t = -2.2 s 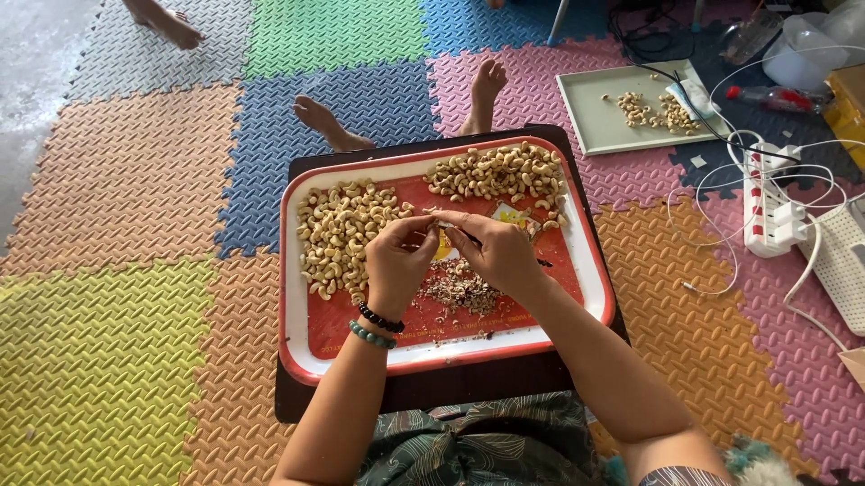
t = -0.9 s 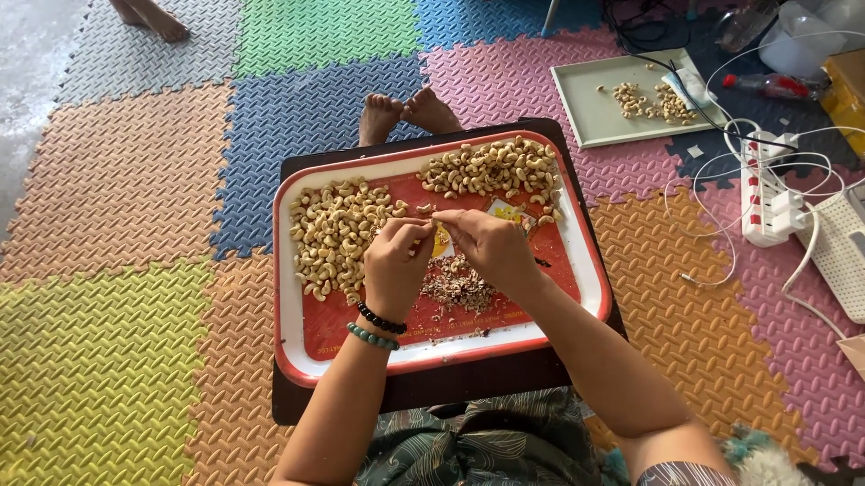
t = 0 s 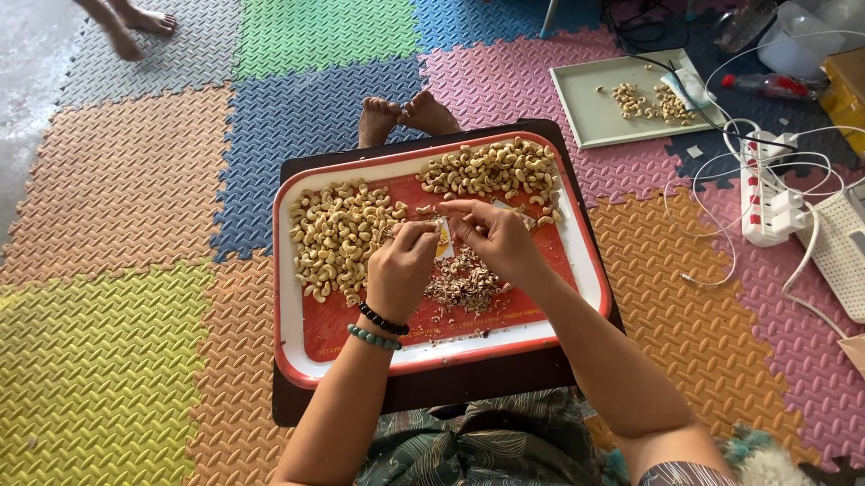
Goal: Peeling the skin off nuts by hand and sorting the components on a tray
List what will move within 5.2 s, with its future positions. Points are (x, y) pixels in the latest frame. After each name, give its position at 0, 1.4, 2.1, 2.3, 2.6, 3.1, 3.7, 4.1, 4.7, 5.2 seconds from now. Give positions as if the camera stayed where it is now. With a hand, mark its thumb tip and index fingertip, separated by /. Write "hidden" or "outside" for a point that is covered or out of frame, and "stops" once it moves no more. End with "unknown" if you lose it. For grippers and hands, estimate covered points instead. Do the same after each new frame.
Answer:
small black peeling knife: (477, 229) (476, 228) (481, 240) (542, 239) (609, 238) (483, 220) (471, 233) stops
cashew nut: hidden hidden hidden hidden hidden (446, 227) (431, 217) stops
left hand: (431, 233)/(438, 234) (418, 220)/(425, 223) (425, 222)/(429, 225) (413, 218)/(413, 220) (423, 225)/(422, 219) (444, 233)/(448, 211) (423, 225)/(429, 209) (427, 229)/(431, 211) (432, 230)/(431, 212) (436, 229)/(430, 217)
right hand: (452, 220)/(440, 210) (451, 219)/(439, 208) (446, 224)/(436, 215) (494, 191)/(488, 179) (535, 206)/(530, 177) (449, 235)/(456, 182) (448, 227)/(435, 206) (446, 231)/(435, 210) (446, 225)/(436, 210) (452, 228)/(442, 214)

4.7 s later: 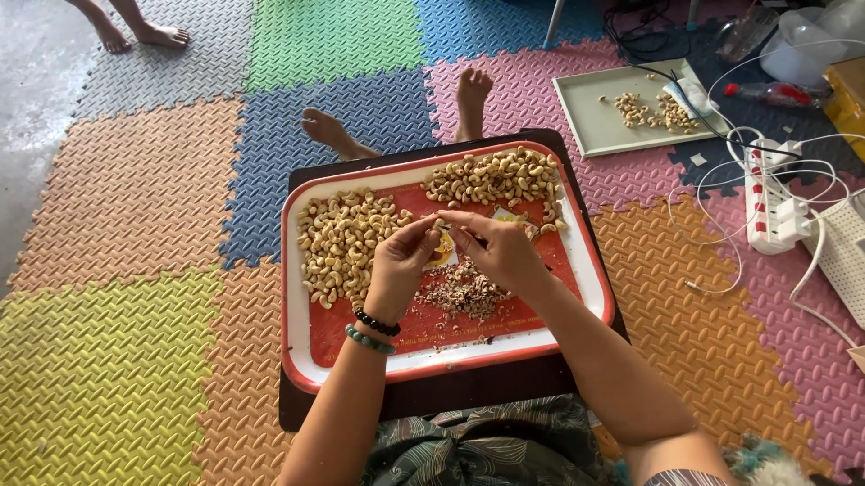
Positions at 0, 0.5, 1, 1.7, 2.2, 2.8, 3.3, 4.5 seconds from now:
small black peeling knife: (476, 239) (480, 238) (557, 209) (493, 230) (493, 228) stops
left hand: (437, 235)/(437, 218) (442, 234)/(436, 222) (414, 233)/(406, 219) (460, 248)/(456, 231) (447, 239)/(448, 231) (441, 237)/(447, 224) (441, 234)/(447, 226) (445, 241)/(440, 218)
right hand: (451, 230)/(441, 215) (457, 233)/(447, 220) (540, 217)/(533, 183) (462, 245)/(462, 197) (449, 246)/(457, 204) (450, 239)/(458, 193) (452, 236)/(464, 186) (459, 242)/(465, 179)

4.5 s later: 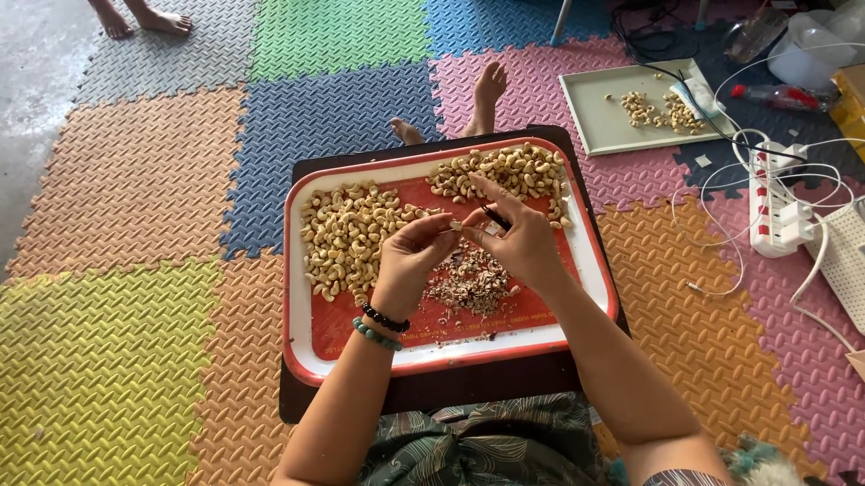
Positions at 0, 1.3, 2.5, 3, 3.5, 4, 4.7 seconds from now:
small black peeling knife: (497, 219) hidden (494, 227) (483, 237) stops
cashew nut: (456, 224) (556, 184) hidden hidden hidden hidden hidden
cashew nut: hidden hidden (464, 236) (446, 225) stops
left hand: (450, 236)/(446, 214) (413, 212)/(410, 210) (460, 245)/(460, 232) (441, 230)/(434, 224) (443, 229)/(439, 231) stops
right hand: (464, 237)/(472, 175) (554, 179)/(575, 134) (462, 237)/(467, 178) (459, 227)/(449, 205) (454, 235)/(444, 216) (459, 223)/(447, 208) (458, 230)/(448, 212)

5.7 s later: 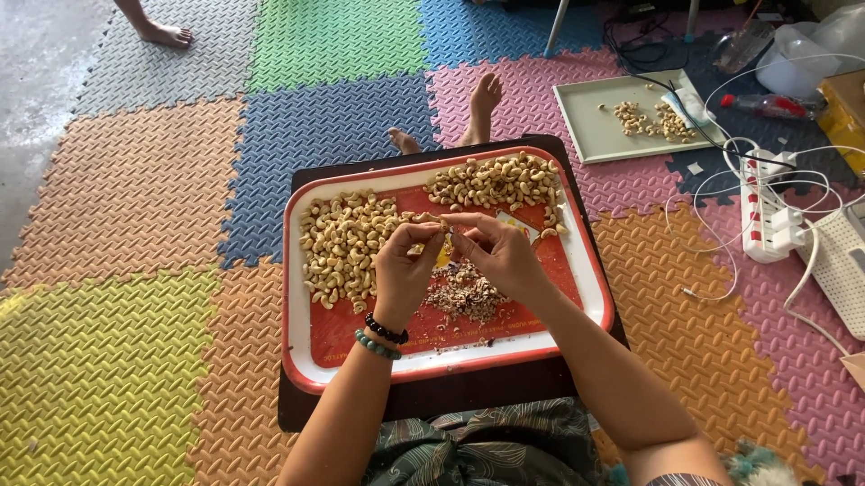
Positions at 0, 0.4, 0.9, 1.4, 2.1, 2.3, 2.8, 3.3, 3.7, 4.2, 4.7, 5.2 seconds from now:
small black peeling knife: (476, 239) (480, 246) (469, 241) (469, 242) (473, 242) (528, 247) (639, 259) (506, 230) (501, 226) (600, 257) (518, 216) (487, 237)
left hand: (443, 235)/(440, 234) (442, 234)/(439, 230) (437, 232)/(433, 224) (437, 231)/(436, 222) (443, 236)/(441, 230) (409, 229)/(410, 223) (421, 231)/(422, 227) (451, 247)/(447, 227) (458, 256)/(459, 243) (465, 283)/(457, 267) (442, 253)/(447, 233) (448, 249)/(444, 227)
right hand: (452, 236)/(443, 217) (457, 228)/(442, 216) (452, 236)/(440, 221) (449, 235)/(440, 223) (454, 240)/(442, 230) (514, 214)/(526, 179) (546, 245)/(559, 221) (484, 244)/(485, 235) (485, 244)/(480, 217) (519, 229)/(519, 209) (498, 228)/(495, 200) (450, 246)/(451, 213)

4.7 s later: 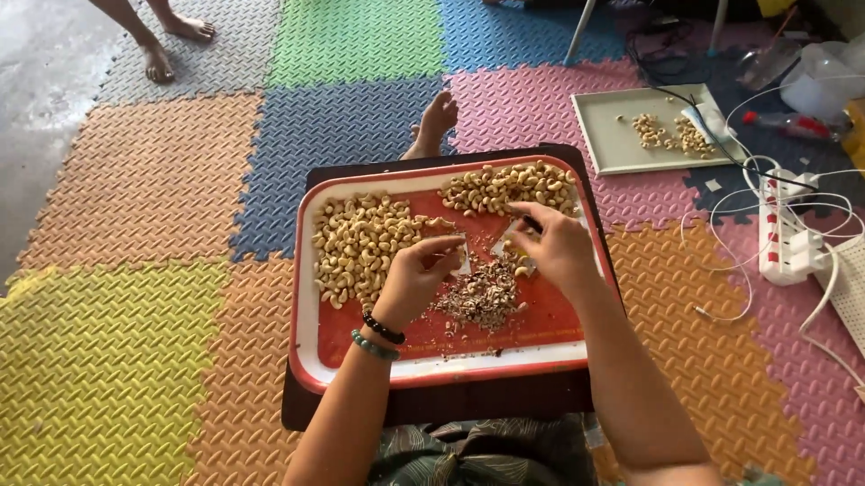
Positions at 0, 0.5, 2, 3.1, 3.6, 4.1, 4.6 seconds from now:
small black peeling knife: (532, 225) (501, 245) (492, 257) (490, 257) (488, 250) (495, 256) (488, 254)
left hand: (454, 259)/(460, 239) (461, 256)/(458, 234) (449, 253)/(451, 233) (449, 248)/(449, 232) (445, 248)/(450, 232) (448, 252)/(453, 238) (442, 245)/(447, 228)
right hand: (512, 236)/(509, 208) (464, 253)/(466, 220) (466, 248)/(457, 237) (464, 249)/(457, 236) (466, 246)/(458, 230) (468, 243)/(459, 235) (458, 244)/(451, 227)

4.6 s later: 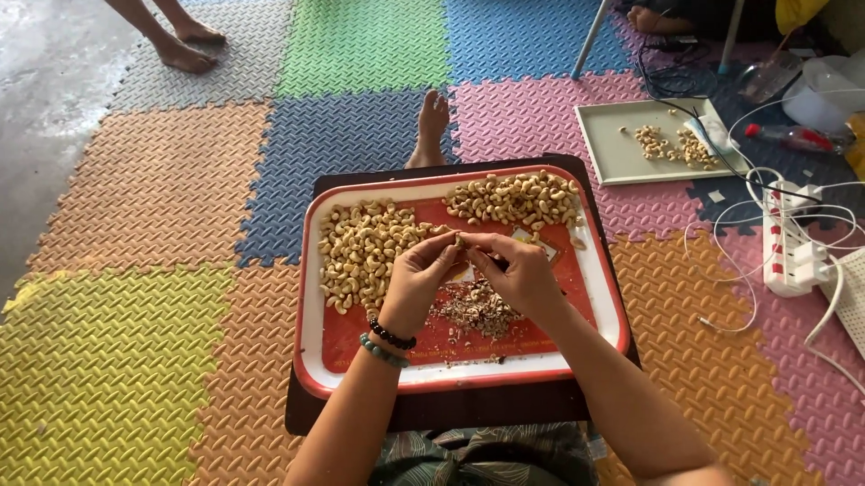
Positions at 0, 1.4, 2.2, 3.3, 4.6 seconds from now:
small black peeling knife: (495, 259) (498, 256) (495, 261) (560, 223) (514, 248)
left hand: (450, 250)/(454, 234) (457, 255)/(448, 234) (460, 261)/(448, 235) (426, 248)/(429, 238) (455, 249)/(460, 229)
right hand: (466, 249)/(459, 232) (473, 247)/(468, 226) (469, 258)/(465, 239) (540, 228)/(543, 189) (492, 239)/(484, 208)

